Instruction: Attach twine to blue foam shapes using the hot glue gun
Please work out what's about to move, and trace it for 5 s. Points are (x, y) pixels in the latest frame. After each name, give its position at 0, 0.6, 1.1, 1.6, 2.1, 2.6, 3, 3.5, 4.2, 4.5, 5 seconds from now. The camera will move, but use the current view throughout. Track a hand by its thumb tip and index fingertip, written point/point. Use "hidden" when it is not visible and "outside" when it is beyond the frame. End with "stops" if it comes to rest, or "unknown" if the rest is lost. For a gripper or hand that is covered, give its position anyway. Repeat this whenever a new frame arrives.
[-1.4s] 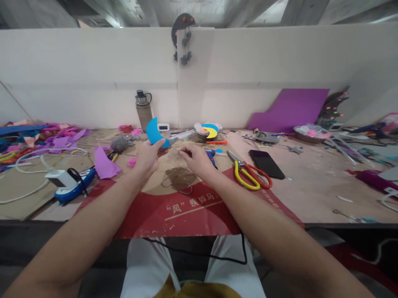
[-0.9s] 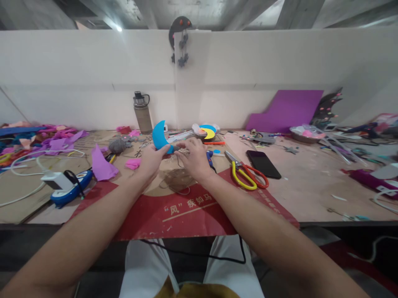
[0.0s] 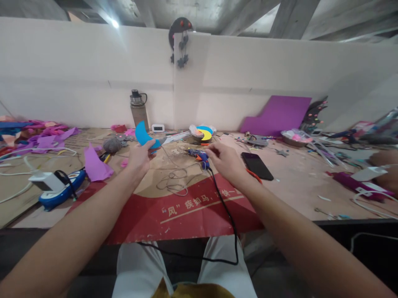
blue foam crescent: (143, 137) (105, 124) (144, 136) (147, 141) (150, 141) (152, 141) (153, 140) (154, 140) (151, 139) (155, 140) (156, 140)
blue hot glue gun: (200, 156) (199, 154) (208, 143) (196, 145) (190, 148) (190, 148) (190, 147) (191, 147) (190, 147) (192, 146) (198, 142)
length of twine: (172, 179) (173, 187) (170, 182) (174, 182) stops
left hand: (156, 140)/(152, 142) (120, 123)/(117, 126) (155, 139)/(151, 141) (159, 144)/(155, 146) (161, 144)/(158, 146) (163, 145)/(161, 147) (164, 146)/(163, 147) (165, 146)/(164, 148) (164, 144)/(161, 147) (166, 146)/(164, 148) (167, 147)/(164, 149)
right hand: (206, 152)/(206, 156) (199, 160)/(202, 160) (204, 152)/(204, 148) (194, 154)/(190, 143) (189, 159)/(186, 146) (189, 159)/(186, 147) (190, 158)/(187, 145) (191, 158)/(187, 144) (190, 160)/(187, 146) (191, 158)/(188, 145) (194, 152)/(193, 144)

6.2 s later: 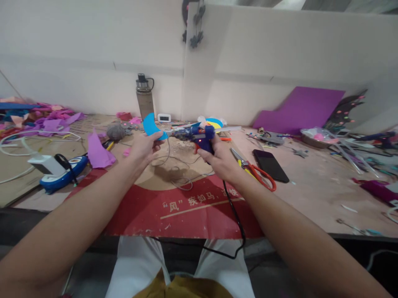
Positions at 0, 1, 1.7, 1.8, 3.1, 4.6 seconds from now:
blue foam crescent: (151, 127) (157, 127) (167, 130) (168, 130) (159, 130) (174, 143)
blue hot glue gun: (203, 136) (209, 149) stops
length of twine: (179, 175) (175, 168) (181, 173) (181, 173) (185, 171) (186, 171)
left hand: (164, 133)/(159, 135) (170, 132)/(167, 136) (178, 140)/(172, 145) (179, 140)/(174, 145) (177, 135)/(173, 136) (175, 146)/(177, 143)
right hand: (199, 150)/(198, 142) (174, 145)/(175, 141) (185, 138)/(184, 141) (186, 137)/(186, 142) (184, 138)/(185, 145) (187, 140)/(191, 146)

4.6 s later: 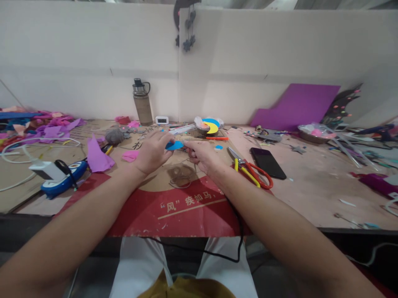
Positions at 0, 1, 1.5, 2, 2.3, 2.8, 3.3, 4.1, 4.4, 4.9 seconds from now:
blue foam crescent: (170, 145) (164, 143) (159, 140) stops
blue hot glue gun: (203, 150) (203, 150) (198, 151) (200, 130) (186, 138) stops
left hand: (172, 148)/(174, 145) (178, 143)/(172, 144) (173, 140)/(164, 140) (167, 142)/(161, 142) (164, 143)/(160, 143) (166, 144)/(161, 143) (169, 144)/(163, 144) (169, 144)/(163, 142) (170, 145)/(164, 143) (168, 142)/(162, 141)
right hand: (183, 141)/(187, 147) (178, 151)/(176, 157) (198, 155)/(204, 157) (198, 145)/(197, 133) (190, 152)/(185, 142) (190, 152)/(185, 144) (191, 149)/(188, 139) stops

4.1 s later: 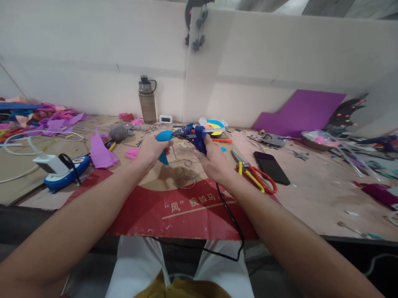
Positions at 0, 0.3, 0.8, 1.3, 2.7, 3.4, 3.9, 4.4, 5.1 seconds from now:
blue foam crescent: (162, 139) (164, 140) (162, 138) (164, 139) (158, 136) (162, 138) (163, 139) (165, 142) (171, 144)
blue hot glue gun: (196, 136) (198, 135) (196, 137) (200, 135) (203, 133) (200, 144) (195, 145) (210, 149) (210, 149)
left hand: (174, 143)/(169, 141) (176, 144)/(170, 142) (174, 141)/(167, 140) (175, 143)/(169, 140) (171, 140)/(164, 137) (175, 141)/(167, 140) (177, 141)/(169, 139) (179, 144)/(171, 142) (181, 146)/(177, 148)
right hand: (196, 150)/(193, 139) (197, 148)/(195, 138) (197, 151)/(193, 140) (198, 147)/(196, 133) (200, 147)/(199, 140) (200, 147)/(199, 149) (195, 142)/(197, 143) (182, 148)/(179, 147) (187, 139)/(185, 144)

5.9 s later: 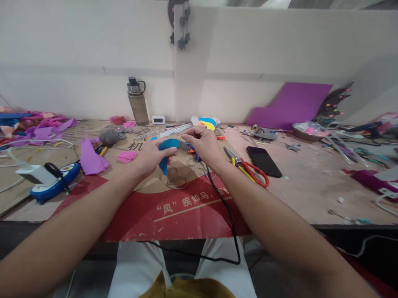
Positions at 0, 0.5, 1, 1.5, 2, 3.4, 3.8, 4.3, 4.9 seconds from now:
blue foam crescent: (165, 147) (165, 147) (169, 157) (171, 159) (169, 151) (168, 149) (167, 149) (165, 149) (162, 146)
left hand: (179, 149)/(174, 150) (177, 150)/(174, 149) (172, 156)/(174, 159) (172, 159)/(177, 160) (173, 151)/(173, 151) (181, 151)/(177, 153) (182, 151)/(178, 150) (179, 146)/(174, 147) (171, 147)/(173, 146)
right hand: (183, 135)/(183, 138) (184, 136)/(184, 138) (183, 149)/(182, 150) (179, 151)/(180, 152) (177, 150)/(180, 154) (186, 137)/(183, 142) (185, 138)/(184, 142) (178, 149)/(182, 151) (187, 148)/(184, 138)

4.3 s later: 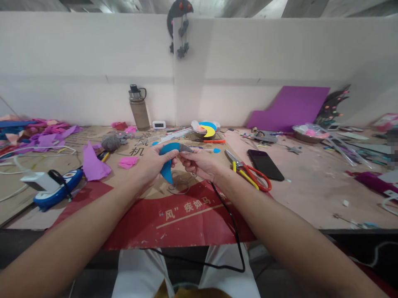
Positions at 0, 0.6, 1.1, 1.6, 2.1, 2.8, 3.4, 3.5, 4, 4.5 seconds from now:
blue foam crescent: (167, 154) (164, 151) (171, 161) (170, 157) (170, 159) (168, 158) (162, 156) (162, 156) (166, 152) (156, 152)
left hand: (180, 151)/(176, 152) (172, 152)/(174, 151) (168, 162)/(180, 157) (176, 157)/(179, 155) (183, 157)/(181, 162) (182, 153)/(182, 157) (169, 147)/(170, 148) (171, 147)/(170, 148) (177, 149)/(175, 149) (161, 141)/(161, 141)
right hand: (179, 154)/(183, 156) (188, 153)/(185, 143) (187, 155)/(184, 156) (181, 155)/(181, 155) (183, 150)/(186, 156) (180, 150)/(184, 154) (188, 146)/(186, 150) (188, 144)/(187, 152) (180, 146)/(186, 153) (188, 143)/(192, 156)

